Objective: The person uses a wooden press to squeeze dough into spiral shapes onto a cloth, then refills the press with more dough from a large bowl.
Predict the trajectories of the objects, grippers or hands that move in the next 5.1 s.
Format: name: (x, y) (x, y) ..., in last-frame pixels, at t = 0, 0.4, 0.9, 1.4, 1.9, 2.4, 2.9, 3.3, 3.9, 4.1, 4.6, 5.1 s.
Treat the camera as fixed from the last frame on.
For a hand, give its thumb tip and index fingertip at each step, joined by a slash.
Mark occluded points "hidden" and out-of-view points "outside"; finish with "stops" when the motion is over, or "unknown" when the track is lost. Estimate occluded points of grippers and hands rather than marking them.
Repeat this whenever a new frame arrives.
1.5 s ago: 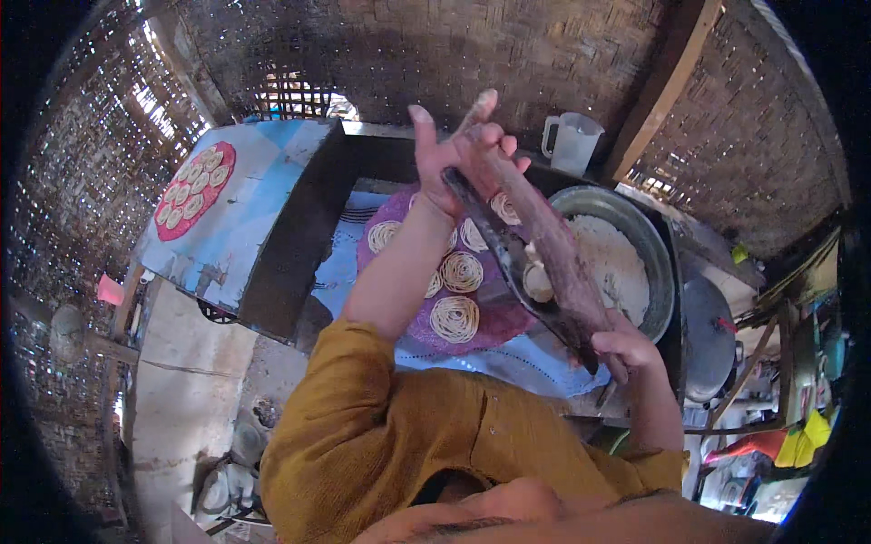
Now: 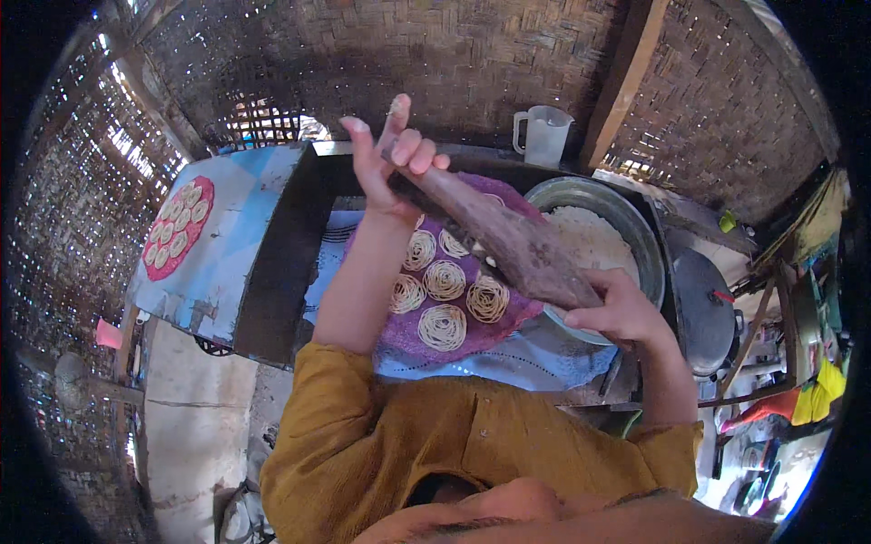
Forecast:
wooden press plunger half: (506, 242) (528, 275) (536, 266) (563, 244) (522, 216) (529, 207) (536, 217) (515, 200) (534, 234) (537, 236) (576, 222) (590, 213)
dark press half with metal cylinder: (483, 254) (503, 287) (513, 276) (540, 256) (509, 235) (516, 226) (520, 229) (495, 213) (514, 252) (518, 252) (555, 230) (568, 223)
left hand: (345, 126)/(408, 99) (423, 161)/(490, 161) (511, 277)/(512, 287) (479, 199)/(498, 192) (414, 128)/(459, 115) (404, 113)/(450, 100) (402, 109)/(452, 98) (366, 95)/(417, 79) (469, 156)/(507, 166) (513, 230)/(519, 244) (520, 237)/(523, 247) (517, 247)/(522, 209)
right hand: (570, 324)/(566, 287) (584, 358)/(577, 331) (583, 348)/(579, 328) (597, 320)/(589, 308) (568, 248)/(563, 276) (580, 248)/(582, 264) (598, 266)/(591, 262) (568, 249)/(566, 231) (589, 292)/(589, 296) (588, 294)/(588, 298) (608, 273)/(607, 285) (622, 254)/(596, 277)

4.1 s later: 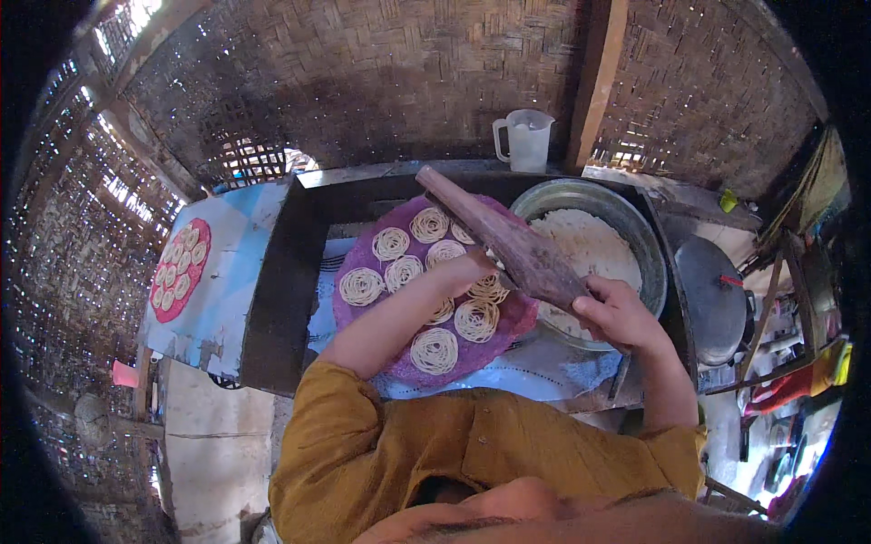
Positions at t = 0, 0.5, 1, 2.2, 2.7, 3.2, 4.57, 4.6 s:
wooden press plunger half: (519, 250) (559, 230) (572, 219) (664, 266) (495, 230) (483, 286) (532, 345) (536, 341)
dark press half with metal cylinder: (501, 269) (538, 241) (550, 232) (462, 260) (308, 251) (321, 259) (555, 279) (554, 278)
wooden-handled dough spatula: (625, 330) (625, 330) (625, 330) (625, 330) (609, 305) (614, 302) (629, 251) (620, 254)
left hand: (499, 244)/(509, 256) (508, 250)/(514, 258) (502, 262)/(504, 222) (498, 273)/(518, 223) (329, 233)/(338, 190) (331, 259)/(357, 219) (558, 295)/(555, 272) (556, 293)/(552, 271)
right hand: (575, 305)/(579, 307) (597, 280)/(598, 291) (609, 258)/(586, 284) (747, 292)/(763, 281) (608, 312)/(618, 297) (615, 303)/(622, 305) (639, 269)/(638, 251) (624, 270)/(624, 255)

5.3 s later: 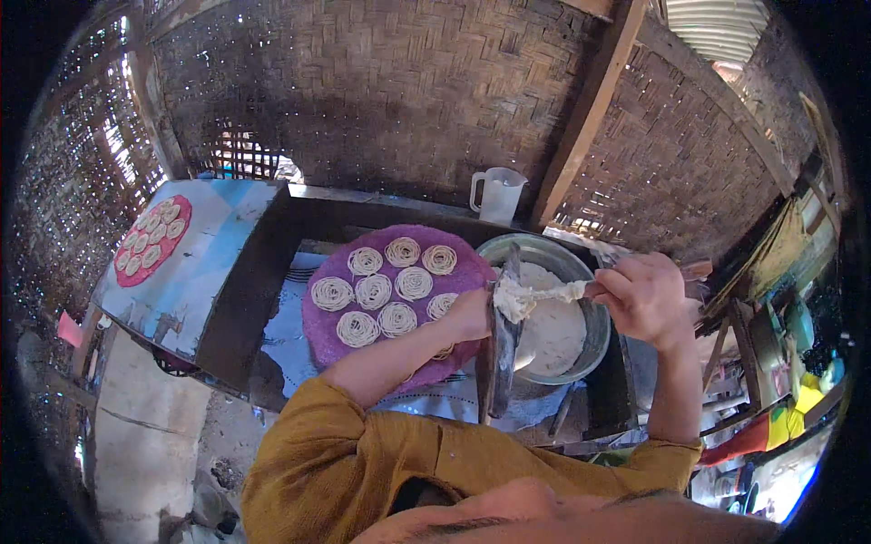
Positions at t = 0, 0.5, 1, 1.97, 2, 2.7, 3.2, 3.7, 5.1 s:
wooden press plunger half: (487, 362) (485, 362) (498, 368) (512, 345) (508, 343) (504, 342) (504, 321) (547, 309) (501, 266)
dark press half with metal cylinder: (505, 313) (494, 306) (496, 299) (514, 284) (511, 282) (516, 278) (428, 225) (451, 301) (464, 276)
wooden-handled dough spatula: (588, 290) (586, 287) (597, 282) (578, 311) (587, 312) (560, 302) hidden hidden hidden
left hand: (510, 319)/(509, 305) (499, 312)/(501, 294) (500, 303)/(503, 293) (519, 290)/(521, 275) (517, 290)/(518, 274) (512, 286)/(510, 275) (460, 246)/(476, 229) (462, 317)/(478, 283) (482, 296)/(482, 264)
right hand: (608, 297)/(611, 284) (598, 300)/(603, 289) (612, 295)/(618, 278) (580, 319)/(587, 315) (586, 320)/(593, 315) (561, 310)/(569, 305) (572, 330)/(558, 324) (584, 310)/(528, 299) (485, 318)/(520, 240)

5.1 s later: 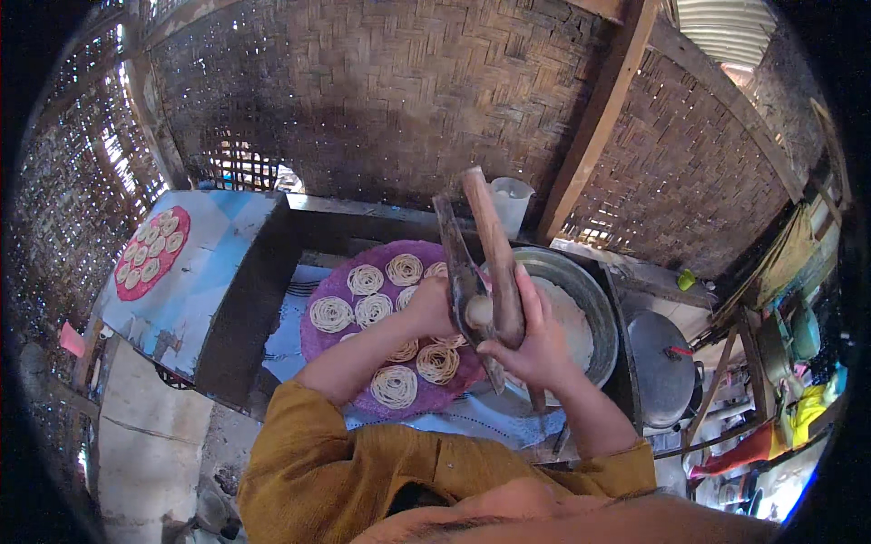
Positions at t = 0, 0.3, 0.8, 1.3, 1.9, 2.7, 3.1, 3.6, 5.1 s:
wooden press plunger half: (504, 292) (504, 227) (482, 193) (480, 219) (491, 221) (488, 231) (510, 242) (547, 230) (473, 450)
dark press half with metal cylinder: (465, 299) (483, 272) (505, 281) (488, 293) (491, 279) (473, 282) (485, 289) (511, 266) (493, 422)
left hand: (484, 321)/(484, 287) (468, 249)/(489, 188) (466, 177)/(482, 152) (407, 185)/(430, 193) (401, 168)/(422, 181) (393, 168)/(417, 185) (489, 258)/(495, 280) (492, 283)/(485, 293) (291, 345)/(301, 341)
right hand: (487, 346)/(524, 265) (560, 342)/(516, 295) (593, 317)/(545, 313) (550, 313)/(529, 311) (563, 331)/(545, 306) (538, 338)/(528, 308) (549, 348)/(537, 318) (557, 337)/(549, 310) (506, 469)/(519, 434)

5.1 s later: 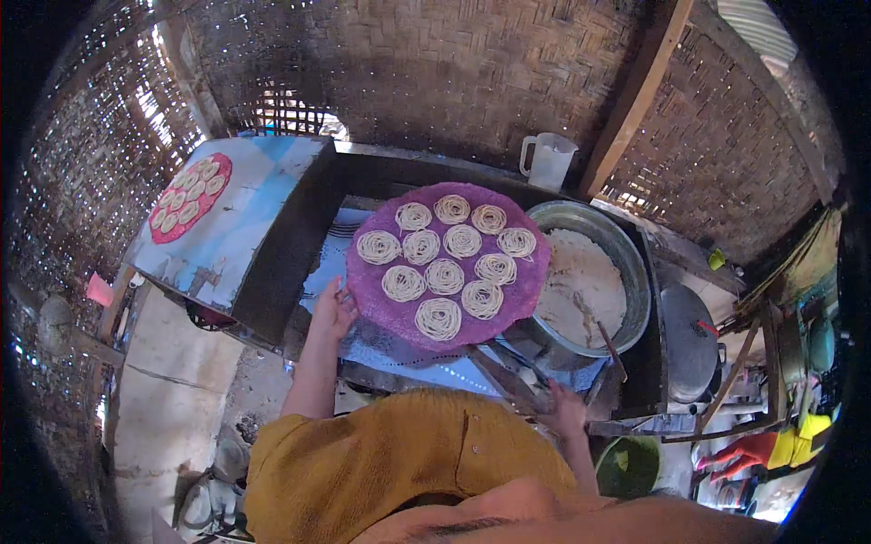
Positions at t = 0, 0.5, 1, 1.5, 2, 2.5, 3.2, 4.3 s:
wooden press plunger half: (510, 389) (475, 400) (475, 400) (475, 400) (475, 400) hidden hidden hidden
purple cloth with dough spirals: (448, 264) (445, 262) (446, 260) (448, 263) (450, 264) (436, 240) (271, 179) (258, 192)
red cloth with dough spirals: (191, 197) (191, 197) (191, 197) (191, 197) (191, 197) (191, 197) (191, 197) (208, 203)
left hand: (333, 279)/(342, 277) (340, 284)/(334, 274) (330, 292)/(325, 282) (322, 296)/(320, 288) (356, 274)/(346, 255) (339, 234)/(341, 213) (210, 210)/(208, 194) (163, 210)/(163, 212)
right hand: (533, 422)/(548, 388) (550, 272)/(555, 271) (533, 255)/(540, 253) (581, 254)/(585, 257) (547, 246)/(551, 238) (544, 204)/(535, 183) (344, 129)/(342, 120) (257, 153)/(263, 148)

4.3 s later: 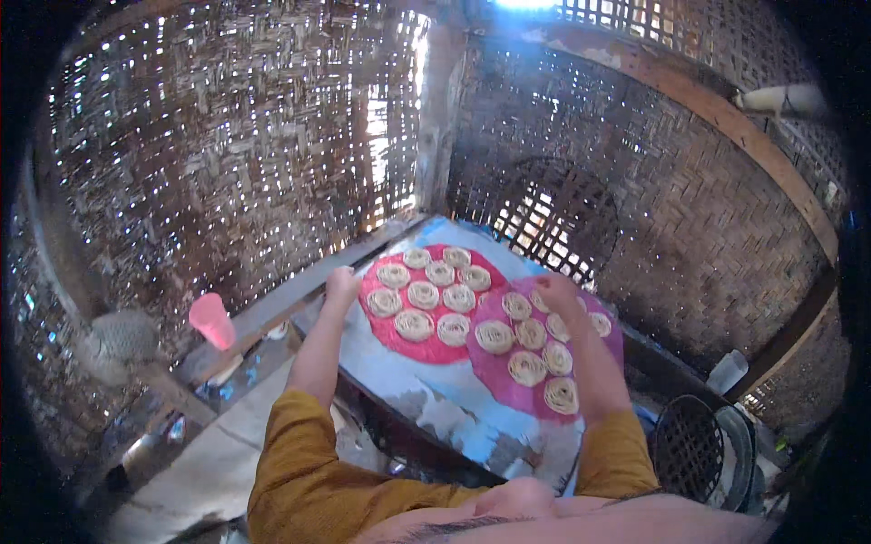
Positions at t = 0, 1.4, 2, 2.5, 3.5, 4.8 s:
purple cloth with dough spirals: (547, 347) (547, 347) (554, 355) (545, 326) stops
red cloth with dough spirals: (429, 301) (444, 267) stops
empty pink mesh cloth: hidden hidden hidden hidden (417, 426) outside
left hand: (360, 274)/(353, 272) (374, 267)/(368, 266) (428, 308)/(428, 301) (401, 269)/(400, 262) (434, 434)/(427, 419) (652, 413)/(681, 382)
right hand: (537, 288)/(539, 283) (511, 235)/(516, 227) (563, 292)/(565, 290) (574, 262)/(574, 256) (627, 525)/(635, 508) (608, 521)/(630, 490)

